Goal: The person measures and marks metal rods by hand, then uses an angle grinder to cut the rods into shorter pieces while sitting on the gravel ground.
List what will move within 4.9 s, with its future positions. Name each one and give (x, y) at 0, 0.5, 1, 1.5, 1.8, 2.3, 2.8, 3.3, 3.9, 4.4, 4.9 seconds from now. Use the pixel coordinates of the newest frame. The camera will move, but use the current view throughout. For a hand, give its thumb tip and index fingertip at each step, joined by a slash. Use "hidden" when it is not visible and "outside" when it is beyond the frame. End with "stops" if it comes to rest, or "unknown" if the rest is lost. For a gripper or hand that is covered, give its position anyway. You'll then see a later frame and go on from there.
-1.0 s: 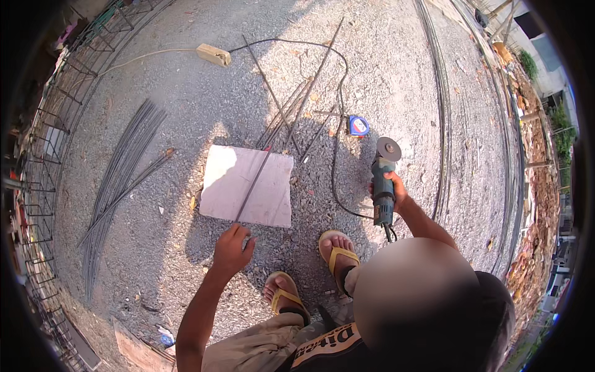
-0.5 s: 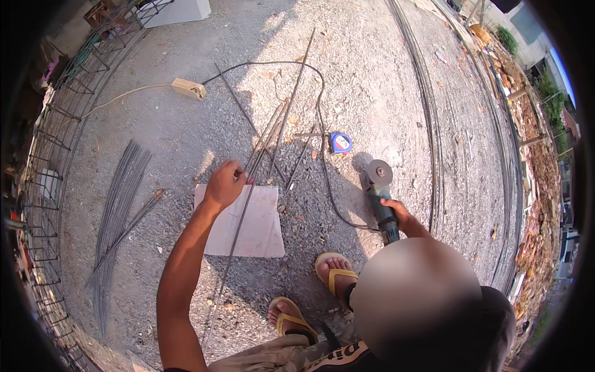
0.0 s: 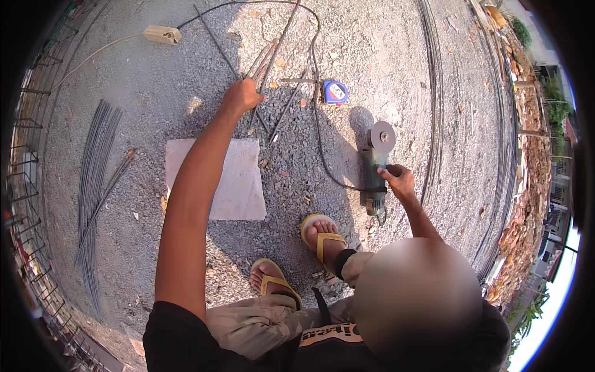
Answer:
short metal rod: (273, 58) (292, 88) (237, 200) (228, 207) (216, 214) (207, 226) (205, 223) (204, 220) (203, 223) (203, 233) (202, 209)
long metal rod: (196, 261) (196, 261) (196, 261) (196, 261) (161, 313) (186, 318) (177, 319) (172, 309) (177, 321) (178, 330) (174, 334)
left hand: (262, 97)/(253, 93) (286, 126)/(277, 133) (213, 295)/(213, 293) (222, 270)/(218, 271) (208, 274)/(205, 274) (204, 275)/(202, 276) (200, 275)/(199, 276) (200, 278)/(198, 280) (202, 273)/(199, 275) (199, 284)/(195, 289) (194, 294)/(196, 303)
right hand: (382, 169)/(390, 168) (343, 88)/(335, 91) (268, 118)/(260, 127) (228, 193)/(228, 203) (222, 188)/(230, 198) (218, 182)/(228, 181) (216, 183)/(226, 186) (215, 190)/(224, 195) (215, 178)/(225, 184) (219, 172)/(227, 178) (209, 174)/(218, 182)

